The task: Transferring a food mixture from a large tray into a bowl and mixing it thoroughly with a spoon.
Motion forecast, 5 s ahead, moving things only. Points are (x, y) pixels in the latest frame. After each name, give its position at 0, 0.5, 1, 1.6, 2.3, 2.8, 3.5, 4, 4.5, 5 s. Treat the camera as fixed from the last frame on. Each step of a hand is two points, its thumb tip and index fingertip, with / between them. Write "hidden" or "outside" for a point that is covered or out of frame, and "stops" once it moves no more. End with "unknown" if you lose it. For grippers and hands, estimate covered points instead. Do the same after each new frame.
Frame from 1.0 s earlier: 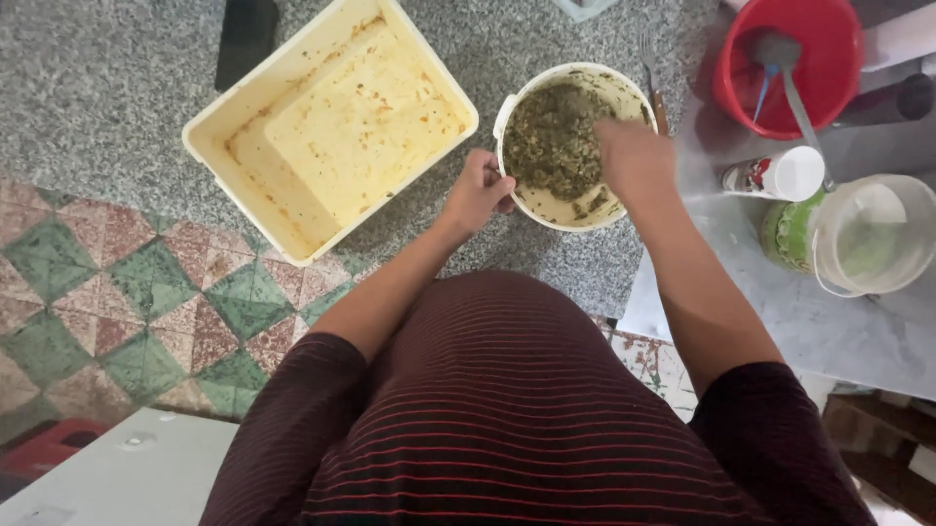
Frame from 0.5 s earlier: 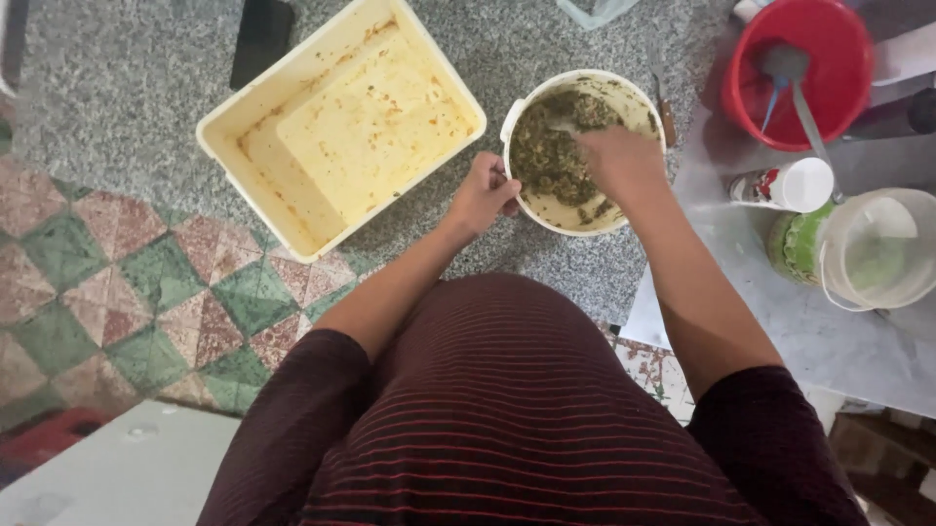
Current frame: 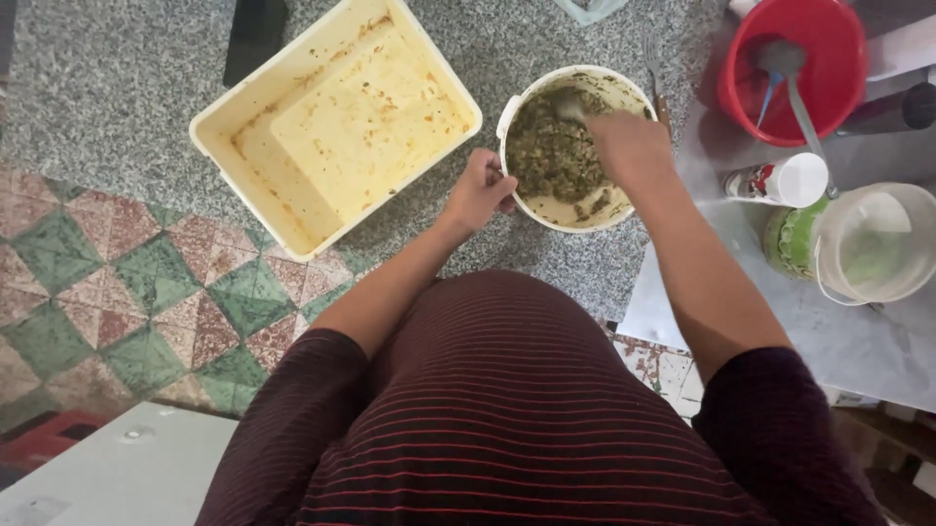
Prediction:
metal spoon: (581, 117) (585, 118) (622, 117) (588, 216) (603, 158) (613, 148) (606, 172) (632, 168) (614, 200) (576, 174)
right hand: (597, 142)/(587, 150) (590, 129)/(586, 127) (669, 143)/(653, 151) (596, 208)/(590, 204) (620, 170)/(604, 168) (627, 160)/(628, 161) (628, 194)/(632, 203) (648, 177)/(646, 187) (628, 195)/(626, 205) (577, 178)/(574, 166)

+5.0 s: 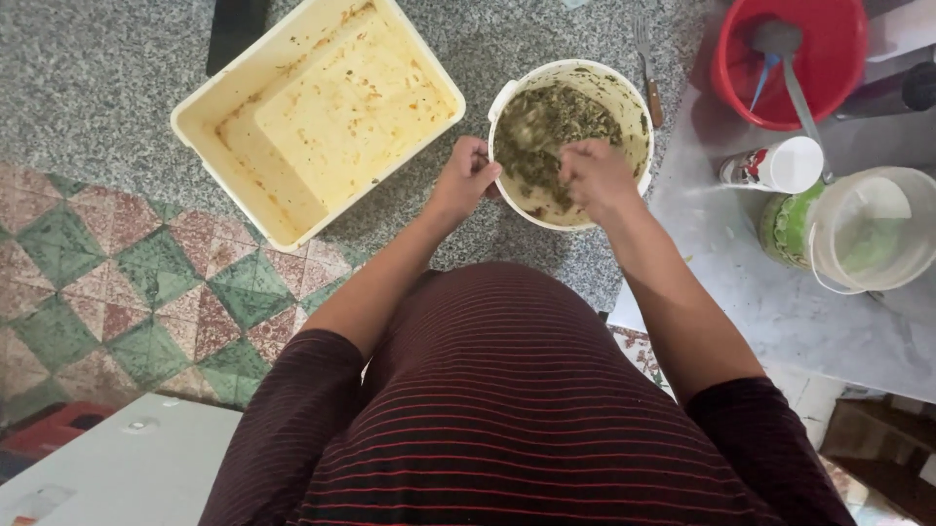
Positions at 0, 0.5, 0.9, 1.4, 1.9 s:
metal spoon: (562, 164) (580, 126) (555, 140) (601, 166) (606, 157)
right hand: (562, 167)/(560, 155) (597, 170)/(595, 158) (581, 174)/(570, 164) (617, 181)/(618, 190) (622, 161)/(617, 174)

